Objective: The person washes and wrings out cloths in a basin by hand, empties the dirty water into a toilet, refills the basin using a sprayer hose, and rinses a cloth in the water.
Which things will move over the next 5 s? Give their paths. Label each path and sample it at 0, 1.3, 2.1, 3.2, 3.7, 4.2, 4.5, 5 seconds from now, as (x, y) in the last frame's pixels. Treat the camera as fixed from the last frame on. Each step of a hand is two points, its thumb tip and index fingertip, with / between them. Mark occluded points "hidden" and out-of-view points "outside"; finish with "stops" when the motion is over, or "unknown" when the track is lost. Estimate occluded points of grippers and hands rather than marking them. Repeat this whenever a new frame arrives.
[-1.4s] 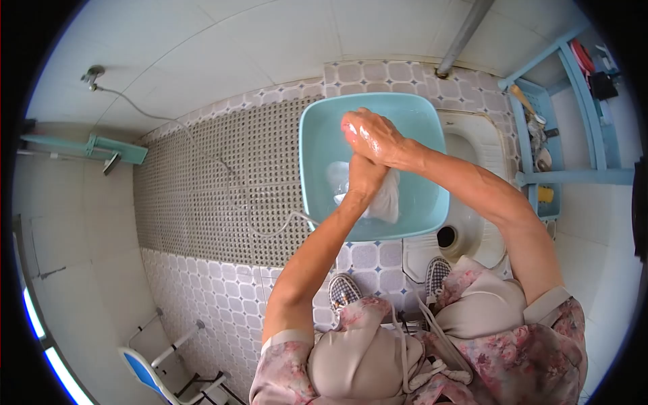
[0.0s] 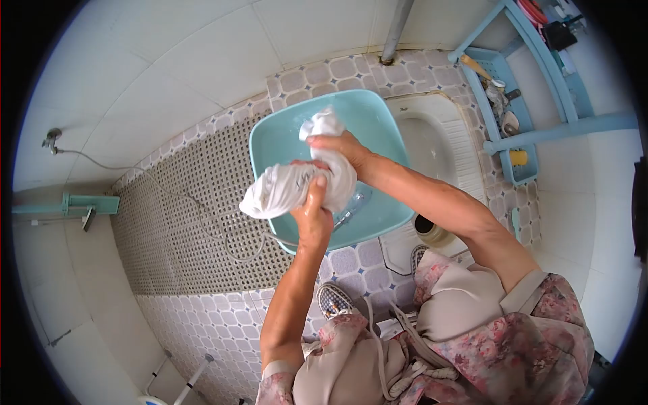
white cloth: (309, 180) (316, 221) (321, 225) (301, 175) (311, 180) (279, 164) (363, 158) (376, 161)
left hand: (322, 179)/(309, 164) (324, 196)/(330, 174) (337, 175)/(362, 175) (302, 157)/(315, 153) (301, 155)/(311, 145) (292, 169)/(272, 147) (374, 195)/(367, 171) (381, 190)/(373, 158)
right hand: (313, 141)/(308, 139) (305, 169)/(316, 139) (291, 143)/(312, 161) (334, 143)/(329, 130) (316, 207)/(295, 202) (341, 129)/(330, 126) (324, 155)/(312, 157) (346, 165)/(333, 160)

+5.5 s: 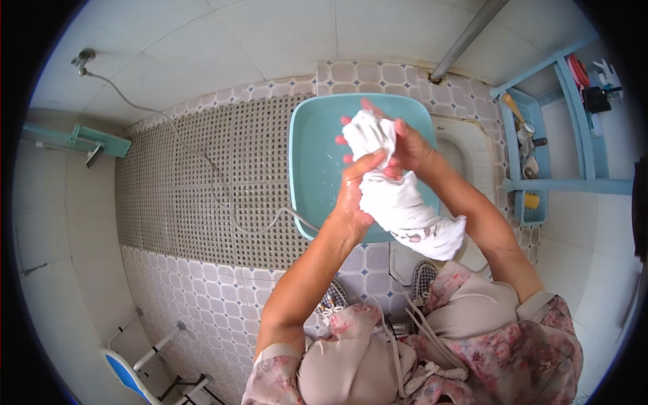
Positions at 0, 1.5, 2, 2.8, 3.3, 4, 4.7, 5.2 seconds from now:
white cloth: (393, 192) (331, 162) (287, 190) (182, 272) (191, 275) (198, 268) stops
left hand: (378, 150)/(389, 150) (296, 127)/(310, 125) (285, 217)/(271, 165) (159, 289)/(161, 257) (171, 291)/(173, 260) (176, 284)/(182, 253) (176, 290)/(178, 258) (179, 290)/(181, 254)
right hand: (389, 118)/(358, 115) (346, 190)/(329, 142) (296, 202)/(280, 171) (352, 172)/(368, 184) (345, 297)/(330, 279) (384, 261)/(384, 254) (362, 219)/(365, 233) (371, 265)/(368, 257)

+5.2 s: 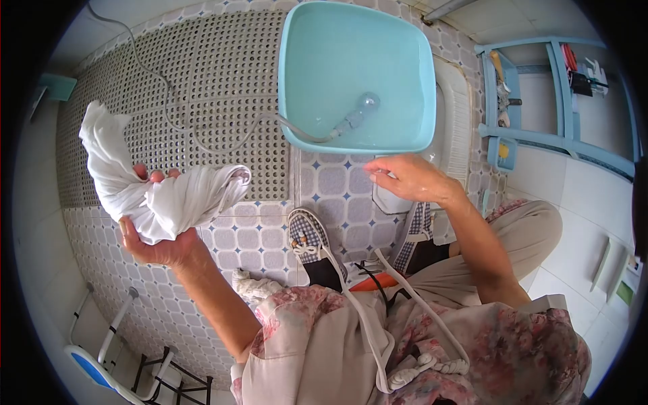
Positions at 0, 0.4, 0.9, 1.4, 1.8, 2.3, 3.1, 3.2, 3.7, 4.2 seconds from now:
white cloth: (152, 194) (236, 131) (266, 115) (167, 183) (182, 178) (176, 180) (178, 181) (180, 181) (185, 177) (186, 178)
left hand: (124, 224)/(127, 172) (219, 161)/(225, 106) (266, 166)/(247, 107) (144, 217)/(143, 162) (153, 207)/(154, 159) (150, 208)/(149, 161) (150, 208)/(151, 162) (154, 208)/(155, 162) (159, 204)/(159, 160) (164, 210)/(163, 159)
right hand: (376, 177)/(368, 169) (329, 184)/(313, 102) (341, 179)/(318, 112) (386, 118)/(398, 136) (375, 211)/(381, 215) (423, 174)/(427, 174) (394, 189)/(392, 193) (399, 192)/(392, 189) (393, 181)/(404, 171) (438, 161)/(445, 157)

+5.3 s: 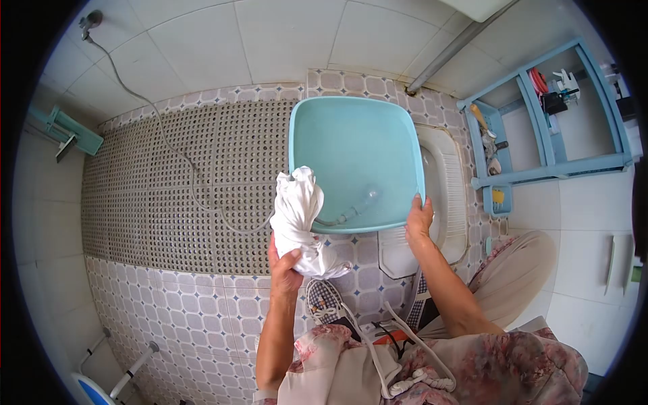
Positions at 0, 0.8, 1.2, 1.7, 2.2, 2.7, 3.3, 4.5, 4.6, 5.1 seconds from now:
white cloth: (300, 223) (304, 188) (347, 221) (357, 218) (365, 137) (381, 96) (344, 133) (349, 135) (343, 138) (350, 127)
turquoise plastic basin: (355, 165) (353, 128) stops
left hand: (296, 253)/(289, 221) (297, 206)/(294, 171) (339, 239)/(343, 206) (343, 219)/(356, 205) (356, 139)/(360, 131) (340, 104)/(322, 103) (326, 154)/(319, 138) (349, 120)/(349, 94) (339, 127)/(342, 101) (337, 94)/(336, 98)
right hand: (416, 196)/(415, 197) (414, 151)/(417, 155) (397, 167)/(409, 150) (370, 180)/(360, 165) (362, 103)/(353, 79) (404, 70)/(393, 58) (361, 130)/(352, 117) (366, 125)/(365, 99) (363, 127)/(364, 102) (370, 100)/(365, 91)

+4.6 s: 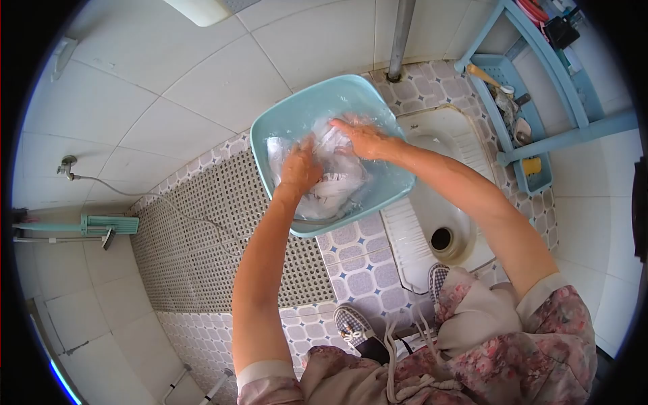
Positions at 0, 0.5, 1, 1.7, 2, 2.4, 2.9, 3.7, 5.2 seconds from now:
white cloth: (324, 172) (322, 164) (315, 181) (319, 164) (326, 160) (258, 53) (324, 146) (332, 147) (321, 125)
left hand: (317, 161)/(309, 133) (292, 137)/(300, 134) (293, 145)/(314, 139) (308, 153)/(306, 147) (273, 122)/(279, 134) (93, 55)/(123, 47) (309, 141)/(298, 131) (326, 114)/(321, 86) (264, 147)/(273, 73)
right hand: (341, 152)/(333, 123) (328, 127)/(324, 116) (289, 159)/(298, 159) (348, 137)/(350, 130) (342, 108)/(348, 114) outside (333, 137)/(331, 125) (316, 134)/(314, 116) (310, 144)/(303, 104)

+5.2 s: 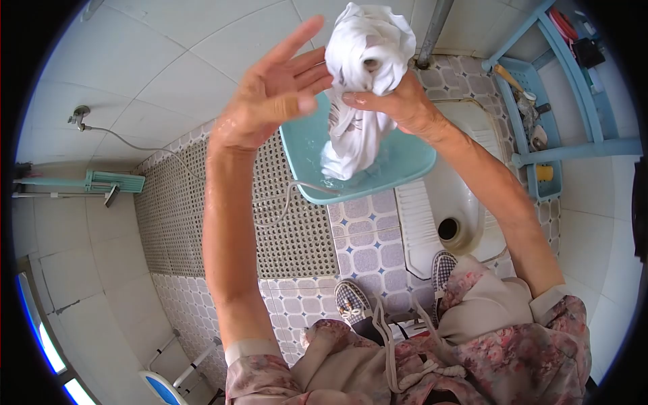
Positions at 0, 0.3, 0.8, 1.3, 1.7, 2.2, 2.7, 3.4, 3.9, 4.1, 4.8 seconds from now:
white cloth: (362, 86) (351, 118) (351, 142) (342, 134) (368, 140) (357, 153) (368, 149) (354, 184) (298, 96) (321, 132) (365, 155)
left hand: (313, 88)/(326, 27) (325, 87)/(370, 91) (351, 113)/(360, 121) (331, 107)/(356, 113) (375, 127)/(385, 141) (371, 137)/(363, 128) (363, 131)/(393, 138) (371, 150)/(361, 141) (298, 66)/(306, 72) (338, 125)/(318, 89) (367, 153)/(375, 141)
right hand: (351, 100)/(345, 65) (339, 92)/(335, 78) (352, 113)/(349, 91) (369, 104)/(373, 85) (358, 85)/(347, 79) (333, 114)/(328, 88) (356, 106)/(341, 90) (321, 132)/(338, 124) (334, 171)/(325, 137) (373, 92)/(358, 92) (367, 106)/(360, 99)

